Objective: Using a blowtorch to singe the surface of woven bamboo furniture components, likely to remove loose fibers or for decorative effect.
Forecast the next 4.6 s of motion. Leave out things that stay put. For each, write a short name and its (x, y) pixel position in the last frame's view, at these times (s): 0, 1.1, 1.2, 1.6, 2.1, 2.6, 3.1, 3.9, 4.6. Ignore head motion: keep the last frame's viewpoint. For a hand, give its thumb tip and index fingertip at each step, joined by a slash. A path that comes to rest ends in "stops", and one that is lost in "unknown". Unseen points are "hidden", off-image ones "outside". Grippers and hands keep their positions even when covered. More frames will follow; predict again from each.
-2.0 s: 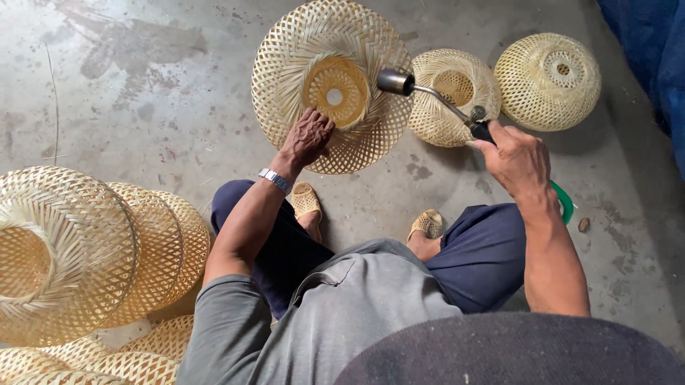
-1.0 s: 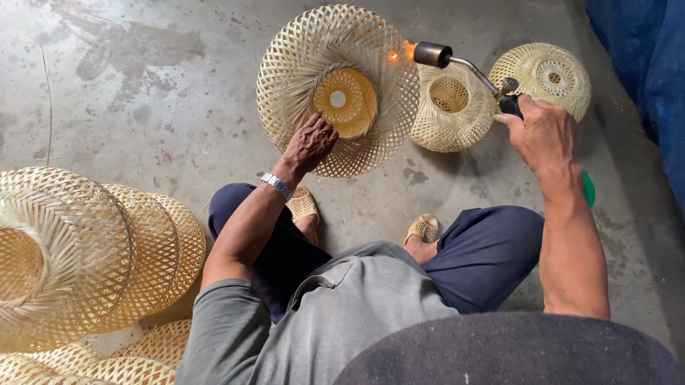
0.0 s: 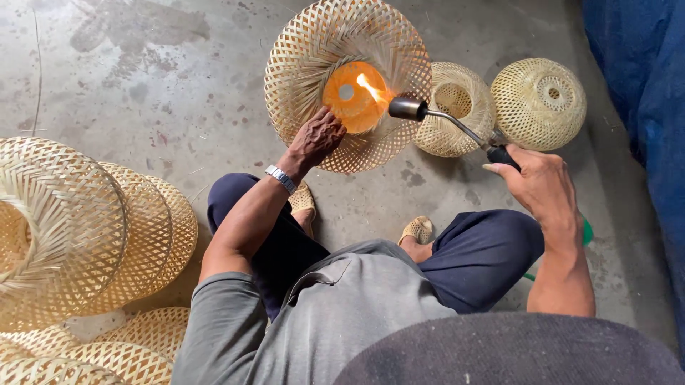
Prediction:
woven bamboo lampshade: (348, 86) (352, 101) (354, 102) (355, 106) (356, 108) (331, 160) (324, 150) (362, 113) (367, 105)
gas blowtorch with black handle: (460, 124) (471, 39) (477, 32) (469, 41) (434, 52) (420, 87) (438, 110) (458, 114) (508, 95)
left hand: (338, 134)/(337, 131) (339, 149)/(338, 145) (340, 150)/(339, 146) (341, 152)/(339, 150) (341, 152)/(340, 150) (327, 162)/(326, 157) (350, 193)/(337, 155) (352, 154)/(353, 146) (346, 149)/(348, 146)
right hand: (491, 162)/(509, 152) (504, 73)/(521, 71) (513, 65)/(527, 63) (510, 75)/(523, 66) (468, 86)/(490, 77) (453, 113)/(468, 103) (468, 135)/(479, 125) (486, 141)/(502, 135) (527, 137)/(547, 139)

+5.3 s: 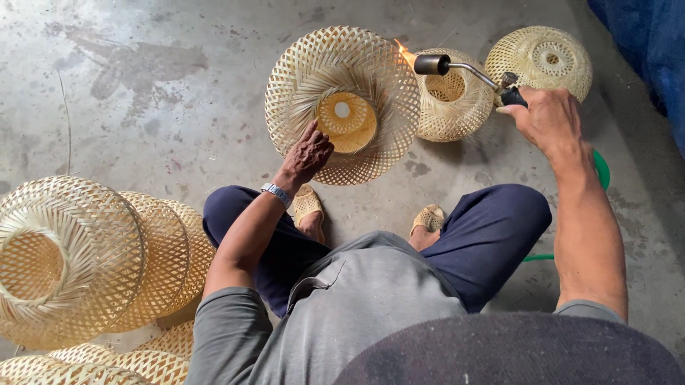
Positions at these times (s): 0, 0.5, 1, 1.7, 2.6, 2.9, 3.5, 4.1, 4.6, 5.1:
woven bamboo lampshade: (342, 105) (337, 107) (338, 106) (344, 134) (338, 168) (344, 161) (356, 145) (366, 146) (357, 131) (353, 119)
gas blowtorch with black handle: (476, 73) (450, 77) (436, 73) (403, 115) (427, 128) (402, 136) (405, 120) (415, 92) (446, 104) (467, 91)
left hand: (325, 152)/(326, 152) (322, 154)/(323, 153) (326, 153)/(324, 152) (324, 159)/(321, 160) (354, 208)/(344, 181) (346, 191)/(344, 185) (351, 179)/(346, 182) (349, 182)/(346, 180) (337, 173)/(335, 174) (333, 167)/(332, 165)
right hand: (500, 106)/(521, 106) (483, 110)/(498, 100) (470, 112)/(487, 103) (438, 135)/(453, 126) (455, 153)/(471, 143) (433, 151)/(449, 143) (435, 146)/(449, 139) (449, 115)/(469, 106) (488, 130)/(501, 118) (497, 131)/(517, 129)

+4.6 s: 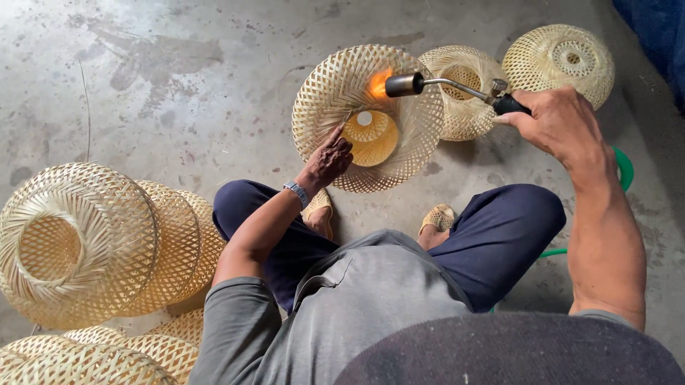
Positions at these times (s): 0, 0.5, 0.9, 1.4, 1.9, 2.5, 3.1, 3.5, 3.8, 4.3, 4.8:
woven bamboo lampshade: (367, 118) (363, 105) (357, 98) (357, 96) (351, 93) (338, 94) (342, 101) (353, 129) stops
gas blowtorch with black handle: (460, 87) (483, 74) (466, 81) (491, 75) (470, 87) (461, 103) (481, 112) (489, 97) (492, 101) (518, 82) (532, 70)
left hand: (345, 160)/(343, 161) (341, 154)/(340, 151) (341, 149)/(339, 149) (339, 152)/(338, 149) (343, 158)/(340, 140) (349, 154)/(339, 130) (343, 148)/(329, 132) (322, 127)/(326, 113) (311, 121)/(325, 117) (328, 142)/(320, 134) (304, 145)/(299, 141)
right hand: (504, 115)/(518, 102) (513, 115)/(534, 114) (495, 124)/(513, 117) (521, 115)/(545, 114) (503, 126)/(521, 119) (494, 141)/(514, 132) (514, 155)/(532, 143) (514, 146)/(529, 132) (518, 149)/(533, 134) (555, 134)/(570, 119) (578, 121)/(588, 99)

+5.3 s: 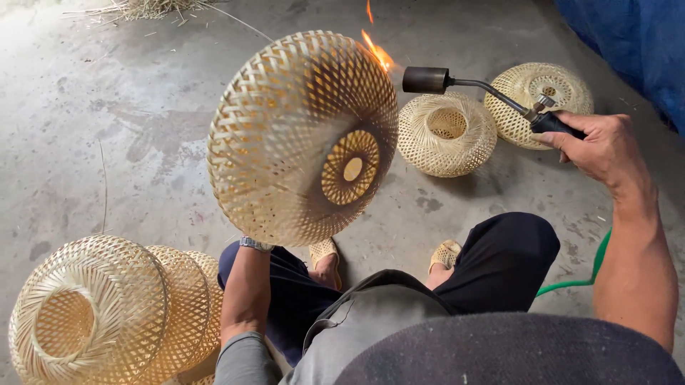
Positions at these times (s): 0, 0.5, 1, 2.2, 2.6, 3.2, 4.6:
woven bamboo lampshade: (303, 138) (296, 118) (279, 109) (286, 115) (262, 106) (256, 123) (254, 104)
gas blowtorch with black handle: (493, 91) (486, 104) (457, 126) (454, 116) (430, 150) (404, 154) (418, 148)
left hand: (264, 167)/(274, 160) (249, 137)/(264, 122) (243, 140)/(255, 118) (244, 146)/(262, 135) (227, 133)/(245, 114) (227, 139)/(243, 118) (197, 128)/(221, 98)
right hand: (545, 138)/(547, 121) (535, 143)/(540, 123) (503, 157)/(505, 140) (489, 152)/(495, 141) (473, 185)/(474, 168) (444, 185)/(448, 163) (460, 188)/(459, 165)

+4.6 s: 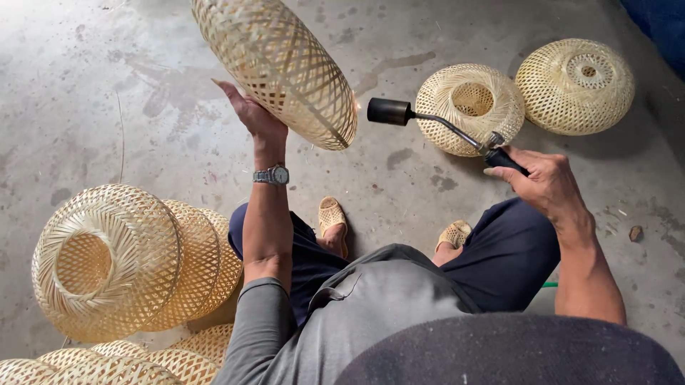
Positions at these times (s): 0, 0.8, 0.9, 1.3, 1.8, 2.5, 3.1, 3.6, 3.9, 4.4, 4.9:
woven bamboo lampshade: (278, 66) (291, 70) (285, 67) (287, 67) (293, 68) (295, 72) (273, 61) (288, 60) (275, 64) (289, 64) (301, 72)
gas blowtorch with black handle: (452, 127) (449, 128) (448, 130) (448, 127) (442, 134) (445, 123) (449, 118) (446, 119) (446, 116) (438, 129) (439, 122)
left hand: (218, 89)/(244, 57) (226, 79)/(258, 55) (225, 78)/(257, 55) (229, 78)/(252, 58) (225, 77)/(256, 51) (231, 72)/(269, 58) (221, 79)/(246, 59) (224, 73)/(255, 55) (226, 79)/(247, 53) (225, 77)/(262, 54) (237, 76)/(272, 59)
right hand: (493, 175)/(495, 149) (488, 173)/(492, 155) (489, 172)/(493, 155) (490, 172)/(495, 149) (489, 171)/(492, 152) (483, 168)/(487, 148) (487, 169)/(492, 144) (487, 165)/(490, 144) (488, 161)/(493, 140) (485, 165)/(489, 142) (483, 162)/(486, 138)

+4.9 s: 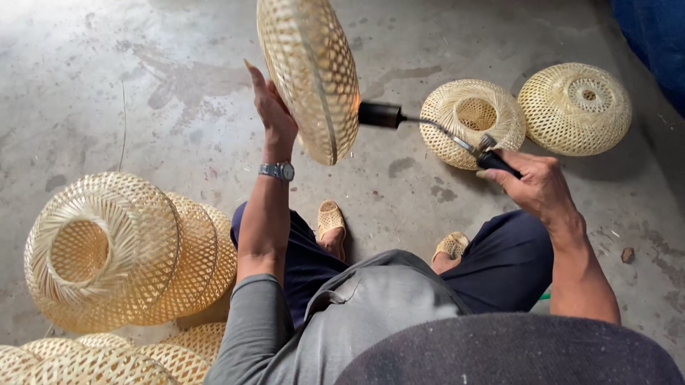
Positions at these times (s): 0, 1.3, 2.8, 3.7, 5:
woven bamboo lampshade: (309, 75) (309, 84) (335, 89) (342, 106) (335, 128)
gas blowtorch with black handle: (444, 130) (448, 119) (462, 116) (505, 56) (513, 59)
left hand: (246, 75)/(281, 61) (253, 85)/(288, 67) (282, 92)/(301, 94) (292, 109)/(305, 90) (280, 111)/(303, 106)
right hand: (486, 171)/(489, 148) (492, 163)/(497, 138) (499, 171)/(504, 148) (550, 110)/(554, 101) (541, 109)/(559, 108)

